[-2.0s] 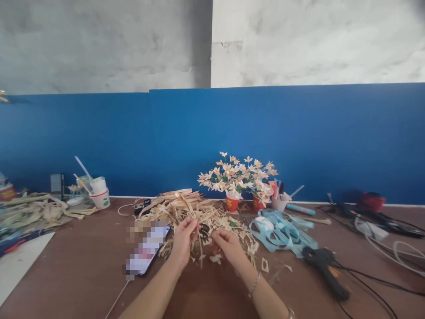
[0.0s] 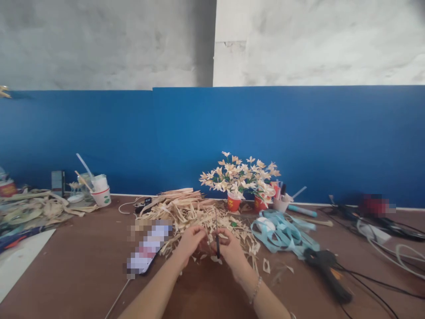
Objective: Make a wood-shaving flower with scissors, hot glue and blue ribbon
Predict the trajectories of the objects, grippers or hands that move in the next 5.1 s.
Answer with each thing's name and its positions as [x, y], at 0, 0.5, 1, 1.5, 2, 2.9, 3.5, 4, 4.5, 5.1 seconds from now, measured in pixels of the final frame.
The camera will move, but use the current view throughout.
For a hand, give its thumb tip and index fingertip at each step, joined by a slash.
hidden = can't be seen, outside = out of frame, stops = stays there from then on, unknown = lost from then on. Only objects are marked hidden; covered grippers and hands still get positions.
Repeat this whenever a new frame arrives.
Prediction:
black-handled scissors: [218, 237] [220, 235] [219, 235] [222, 233] [223, 234] [221, 236] [223, 230] [224, 231] [218, 238] [216, 227]
long wood-shaving strip: [205, 230] [209, 234] [210, 235] [211, 236] [210, 237] [211, 240] [194, 223] [200, 226] [210, 236] [184, 215]
right hand: [210, 242]/[215, 235] [213, 240]/[218, 234] [215, 242]/[216, 235] [214, 237]/[221, 229] [215, 240]/[219, 231] [213, 241]/[219, 231] [218, 244]/[218, 231] [216, 238]/[220, 230] [211, 242]/[216, 231] [223, 235]/[219, 231]

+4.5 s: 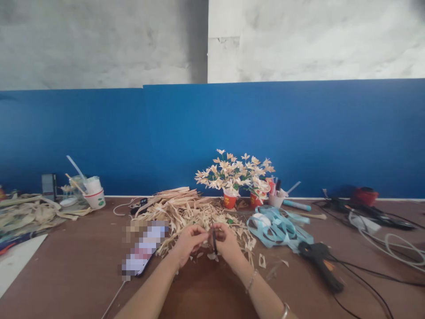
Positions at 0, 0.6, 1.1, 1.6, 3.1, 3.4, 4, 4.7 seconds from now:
black-handled scissors: [214, 236] [213, 225] stops
long wood-shaving strip: [207, 234] [180, 215] hidden hidden hidden hidden hidden hidden
small wood-shaving piece: hidden hidden [194, 224] [204, 224] [207, 235] stops
left hand: [209, 234]/[204, 236] [184, 218]/[184, 220] [195, 225]/[198, 227] [203, 229]/[205, 226] [204, 235]/[207, 237] [205, 234]/[210, 235] [206, 235]/[209, 238] [207, 238]/[209, 239]
right hand: [207, 240]/[212, 229] [220, 233]/[216, 228] [215, 229]/[211, 227] [214, 224]/[214, 228] [212, 236]/[211, 240] [209, 234]/[211, 239] [210, 237]/[212, 241] [212, 237]/[214, 241]

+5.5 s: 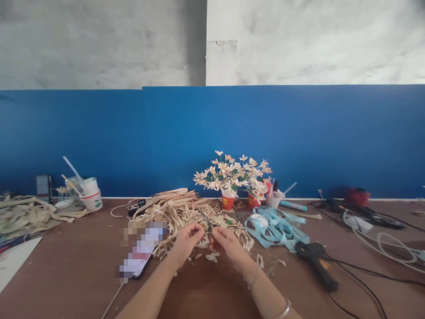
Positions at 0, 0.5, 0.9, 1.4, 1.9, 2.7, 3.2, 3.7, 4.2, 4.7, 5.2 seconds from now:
left hand: [206, 232]/[204, 236] [202, 227]/[201, 232] [203, 230]/[203, 232] [208, 236]/[209, 242] [207, 236]/[208, 241] [208, 232]/[208, 234] [205, 229]/[206, 233] [209, 233]/[208, 237] [212, 236]/[209, 241] [212, 238]/[209, 245] [216, 239]/[214, 243]

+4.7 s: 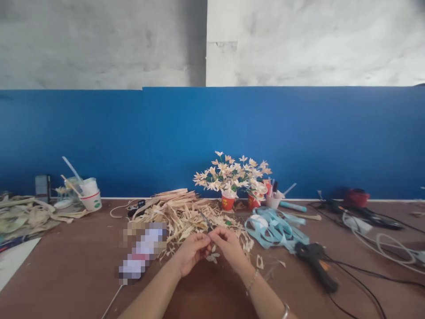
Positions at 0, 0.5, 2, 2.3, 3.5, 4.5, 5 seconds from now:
black hot glue gun: [315, 261] [315, 261] [315, 261] [319, 262] [333, 245] [359, 244] [327, 261]
small wood-shaving piece: [209, 237] [210, 237] [213, 242] stops
right hand: [210, 233]/[212, 241] [212, 232]/[215, 239] [226, 221]/[224, 226] [300, 255]/[303, 251] [326, 252]/[330, 244] [347, 253]/[352, 243] [346, 282]/[330, 263]

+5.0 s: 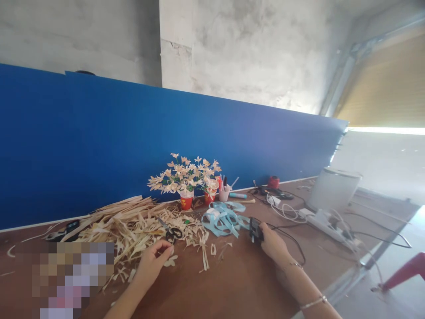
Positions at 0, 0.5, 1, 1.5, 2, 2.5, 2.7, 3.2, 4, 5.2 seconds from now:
black hot glue gun: [256, 231] [251, 219] [254, 220] [219, 225] [185, 244] [187, 238] [186, 240] [186, 241] [190, 238] [191, 237]
left hand: [174, 247]/[172, 254] [174, 247]/[172, 254] [175, 247]/[173, 254] [172, 245]/[172, 250] [167, 244]/[168, 250] [176, 254]/[180, 253] [178, 249]/[182, 252] [175, 256]/[178, 256] [178, 250]/[180, 256] [172, 245]/[175, 249]
right hand: [267, 242]/[259, 232] [251, 227]/[251, 220] [254, 229]/[253, 223] [218, 228]/[217, 226] [188, 249]/[189, 251] [182, 243]/[183, 248] [181, 245]/[182, 252] [181, 245]/[185, 252] [182, 244]/[182, 245] [185, 242]/[187, 244]

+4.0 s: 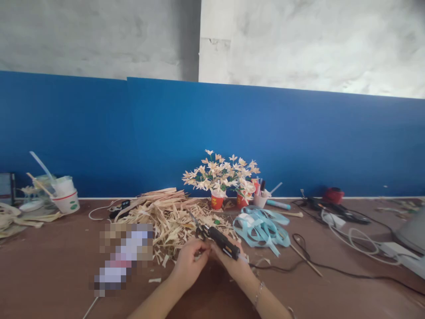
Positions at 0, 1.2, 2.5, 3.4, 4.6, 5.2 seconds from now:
black hot glue gun: [222, 243] [224, 242] [217, 248] [243, 238] [303, 261] [303, 261]
small wood-shaving piece: [208, 248] [201, 240] [200, 239] [198, 239] [195, 236] [196, 236]
left hand: [208, 250]/[210, 257] [203, 243]/[204, 248] [199, 238]/[201, 245] [198, 240]/[198, 245] [194, 236]/[196, 239] [194, 236]/[197, 238]
right hand: [213, 245]/[212, 246] [216, 244]/[217, 247] [216, 250]/[222, 256] [248, 249]/[248, 241] [207, 253]/[203, 253] [208, 253]/[205, 251]

